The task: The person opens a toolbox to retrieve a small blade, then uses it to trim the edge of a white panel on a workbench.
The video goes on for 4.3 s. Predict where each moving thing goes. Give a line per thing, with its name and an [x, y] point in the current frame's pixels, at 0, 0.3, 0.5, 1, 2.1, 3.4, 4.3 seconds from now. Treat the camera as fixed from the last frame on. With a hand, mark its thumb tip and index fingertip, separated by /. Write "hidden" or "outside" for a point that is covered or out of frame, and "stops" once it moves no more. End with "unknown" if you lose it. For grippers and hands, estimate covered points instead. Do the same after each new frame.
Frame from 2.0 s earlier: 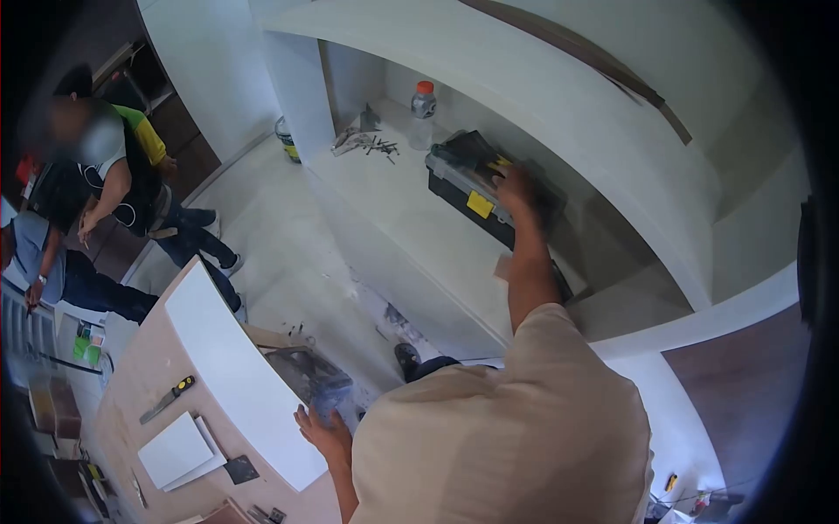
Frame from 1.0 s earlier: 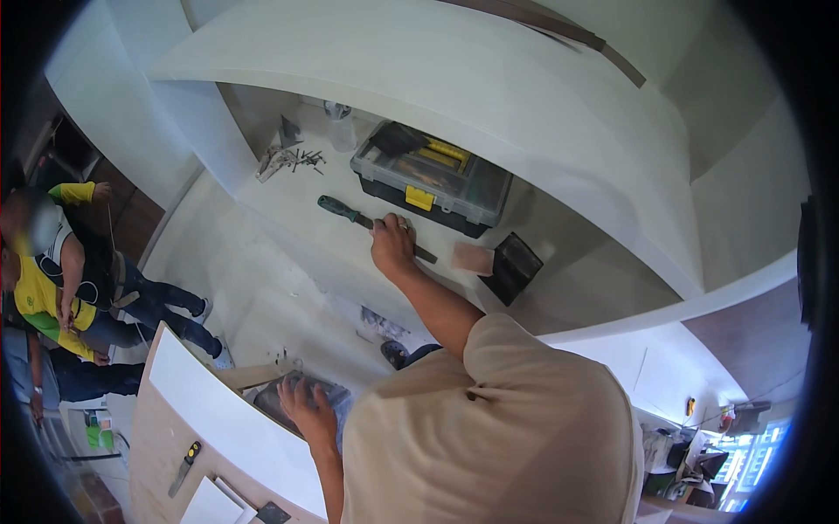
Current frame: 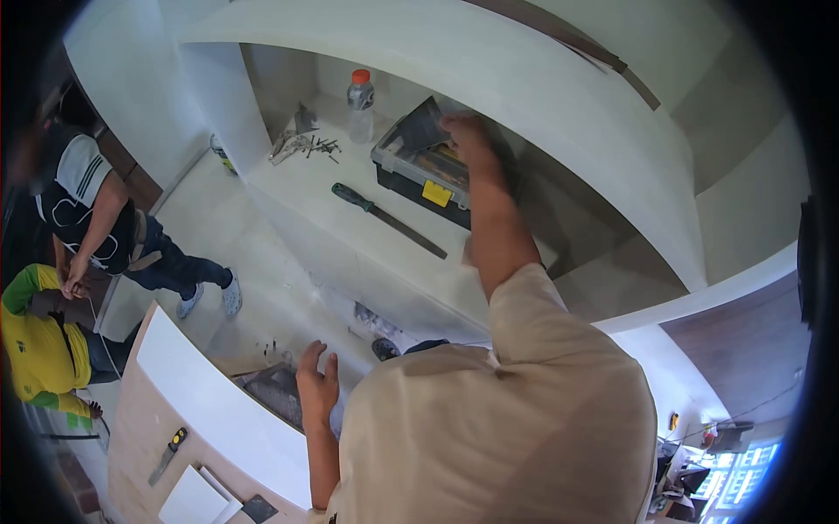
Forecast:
dark flat scraper: [422, 126] [382, 227] [403, 238] [414, 237] stops
left hand: [331, 357]/[322, 346] [354, 304]/[356, 301] [377, 273]/[374, 269] [405, 262]/[405, 258] [367, 236]/[364, 232] [391, 159]/[390, 167] [394, 159]/[391, 171]
right hand: [436, 120]/[441, 117] [405, 220]/[401, 218] [422, 228]/[419, 226] [427, 222]/[433, 223] [440, 185]/[426, 198] [429, 206]/[448, 174] [428, 196]/[446, 161]

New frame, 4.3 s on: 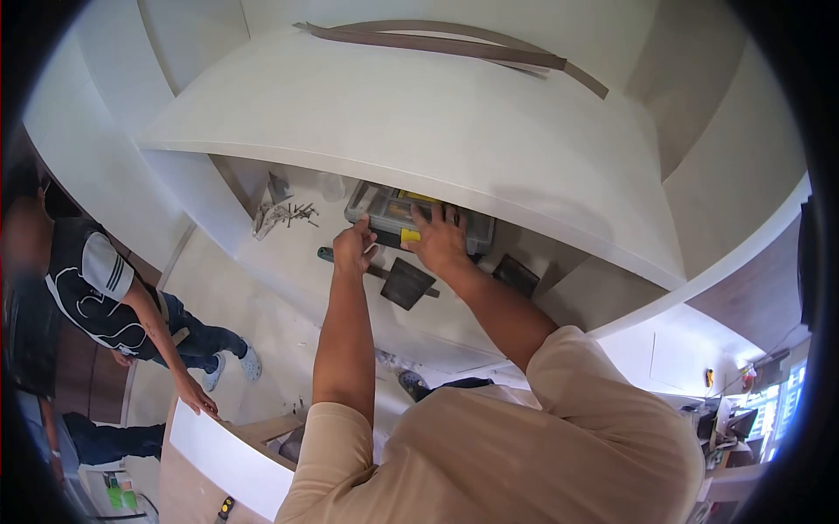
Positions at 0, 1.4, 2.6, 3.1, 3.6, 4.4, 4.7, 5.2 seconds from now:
white blade case: hidden hidden hidden [324, 238] [320, 344] [318, 414] [312, 437] [316, 455]
dark blade case cap: hidden hidden hidden [321, 214] [310, 320] [278, 425] [284, 455] [294, 478]
left hand: [366, 215]/[367, 226] [365, 212]/[365, 222] [366, 201]/[356, 200] [324, 248]/[325, 248] [321, 354]/[324, 347] [298, 425]/[296, 421] [287, 445]/[292, 444] [295, 466]/[302, 465]
right hand: [407, 244]/[416, 205] [467, 237]/[456, 211] [483, 179]/[486, 157] [480, 177]/[484, 156] [466, 187]/[472, 173] [297, 417]/[310, 421] [306, 444]/[321, 441] [313, 465]/[324, 460]

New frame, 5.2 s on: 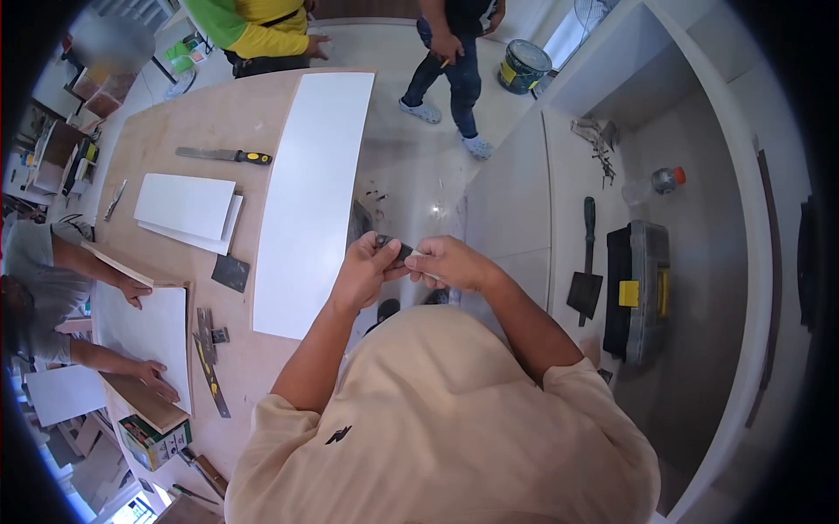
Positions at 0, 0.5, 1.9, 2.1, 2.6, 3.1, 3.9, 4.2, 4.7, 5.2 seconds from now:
white blade case: [419, 261] [400, 263] [388, 283] [390, 285] [389, 286] [398, 272] [396, 266] [389, 270] [387, 267] [407, 262]
dark blade case cap: [393, 248] [361, 245] [296, 270] [296, 270] [296, 270] [296, 270] [296, 270] [296, 270] [296, 266] [378, 264]
small black cutter blade: hidden [385, 259] [363, 283] [366, 285] [368, 287] [376, 264] [341, 259] [311, 297] stops
left hand: [393, 239]/[395, 246] [356, 235]/[368, 242] [354, 284]/[356, 275] [358, 286]/[360, 283] [364, 286]/[361, 291] [360, 256]/[358, 261] [310, 249]/[314, 253] [291, 293]/[297, 296] [295, 273]/[298, 259] [373, 277]/[379, 253]
right hand: [407, 261]/[413, 271] [399, 270]/[403, 278] [391, 289]/[391, 288] [395, 291]/[393, 290] [394, 292]/[392, 289] [400, 282]/[396, 276] [398, 277]/[395, 271] [389, 281]/[393, 278] [392, 275]/[387, 270] [412, 267]/[405, 266]

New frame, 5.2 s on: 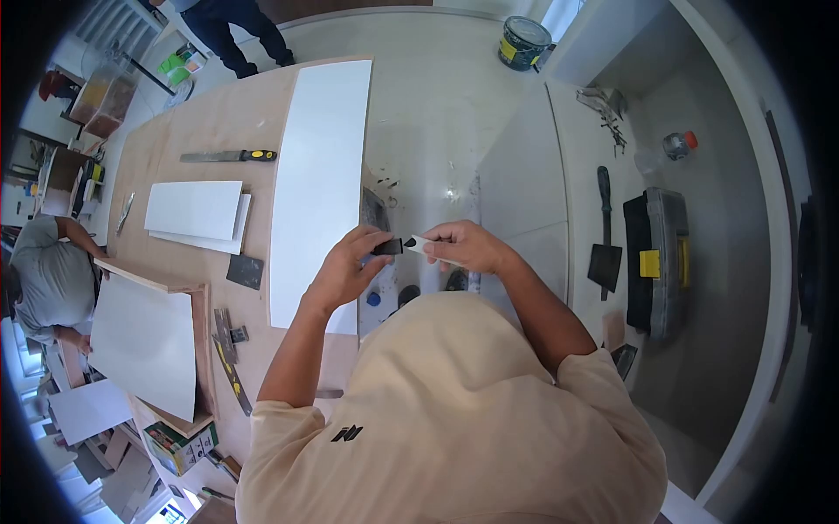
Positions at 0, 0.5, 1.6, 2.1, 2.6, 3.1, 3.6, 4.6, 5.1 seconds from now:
gray and black toolbox with yellow latch: [657, 262] [657, 262] [657, 262] [657, 262] [657, 262] [652, 255] [641, 270] [663, 261] [668, 267]
white blade case: [419, 244] [427, 248] [443, 264] [469, 269] [568, 232] [642, 219] hidden hidden hidden
dark blade case cap: [388, 246] [403, 248] [426, 262] [454, 265] [561, 230] [633, 216] hidden hidden hidden
left hand: [386, 261]/[390, 236] [399, 259]/[403, 236] [417, 271]/[423, 252] [441, 276]/[448, 257] [536, 233]/[540, 216] [621, 219]/[620, 207] [667, 214]/[668, 201] [603, 213]/[609, 205] [420, 193]/[422, 183]
right hand: [425, 248]/[418, 248] [430, 250]/[426, 254] [443, 267]/[442, 265] [465, 233]/[454, 245] [641, 233]/[657, 232] [676, 273]/[684, 276] [696, 288]/[701, 297] [648, 274]/[678, 276] [640, 213]/[664, 210]

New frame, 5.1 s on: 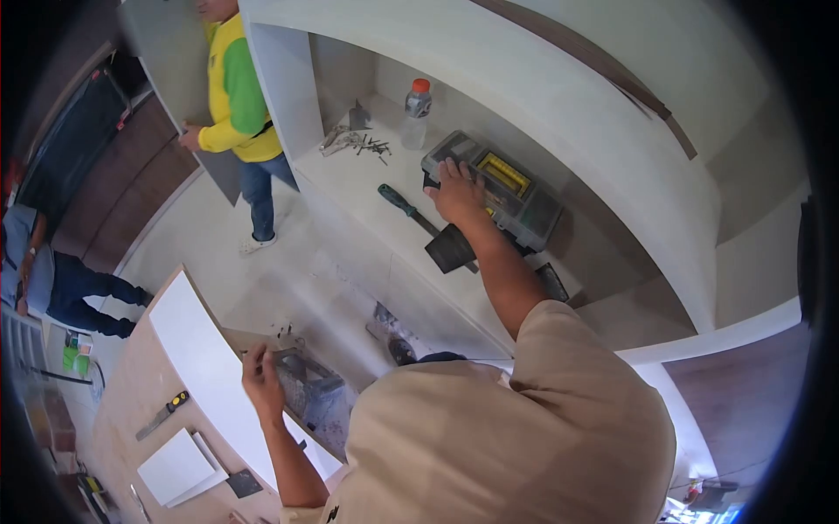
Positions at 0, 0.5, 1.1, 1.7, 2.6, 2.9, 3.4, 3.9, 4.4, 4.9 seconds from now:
small black cutter blade: [302, 445] [302, 445] [302, 445] [295, 449] [294, 430] [292, 429] [287, 414] [286, 417] [295, 475] [300, 487]
left hand: [267, 354]/[264, 345] [253, 413]/[250, 407] [245, 469]/[241, 466] [323, 491]/[330, 490] [346, 491]/[352, 485] [362, 499]/[369, 491] [368, 514]/[372, 506] [371, 513]/[375, 506] [339, 517]/[337, 508] [301, 511]/[299, 505]
right hand: [426, 191]/[445, 163] [430, 183]/[443, 156] [414, 177]/[413, 172] [292, 459]/[287, 447] [294, 440]/[279, 427] [293, 430]/[286, 409] [290, 412]/[310, 408] [297, 426]/[311, 415] [291, 479]/[295, 470] [292, 490]/[295, 480]

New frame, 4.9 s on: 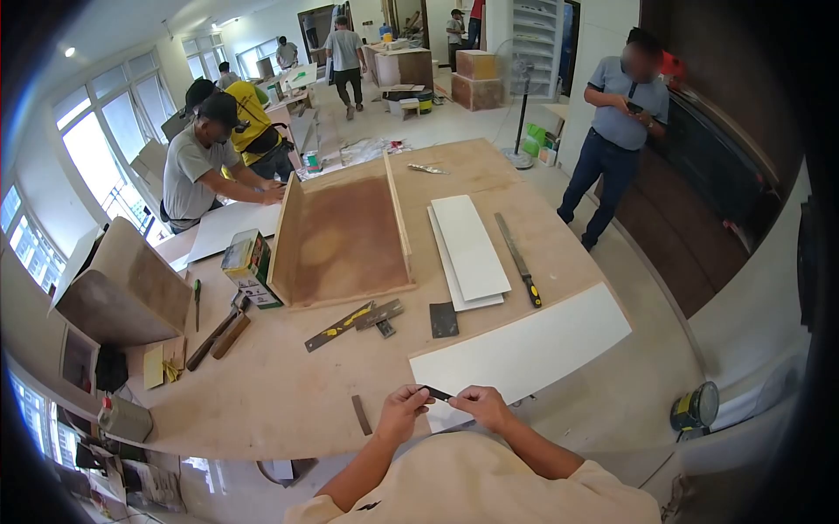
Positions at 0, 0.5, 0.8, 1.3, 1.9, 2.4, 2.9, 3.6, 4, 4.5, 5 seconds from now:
small black cutter blade: [437, 393] [448, 390] [450, 390] [449, 390] [450, 379] [463, 379] [468, 390] [376, 378] [424, 350] [456, 325] [386, 354]
left hand: [423, 391]/[426, 390] [445, 392]/[447, 392] [446, 391]/[445, 389] [437, 385]/[438, 386] [428, 372]/[428, 376] [435, 374]/[438, 375] [452, 399]/[461, 390] [376, 379]/[379, 379] [418, 358]/[418, 355] [448, 331]/[447, 329] [383, 360]/[383, 366]
right hand: [451, 401]/[456, 405] [451, 399]/[456, 394] [452, 398]/[459, 396] [457, 398]/[462, 397] [487, 381]/[487, 379] [481, 382]/[479, 384] [477, 389]/[477, 393] [450, 395]/[459, 369] [469, 359]/[478, 339] [476, 349]/[485, 330] [436, 358]/[447, 344]

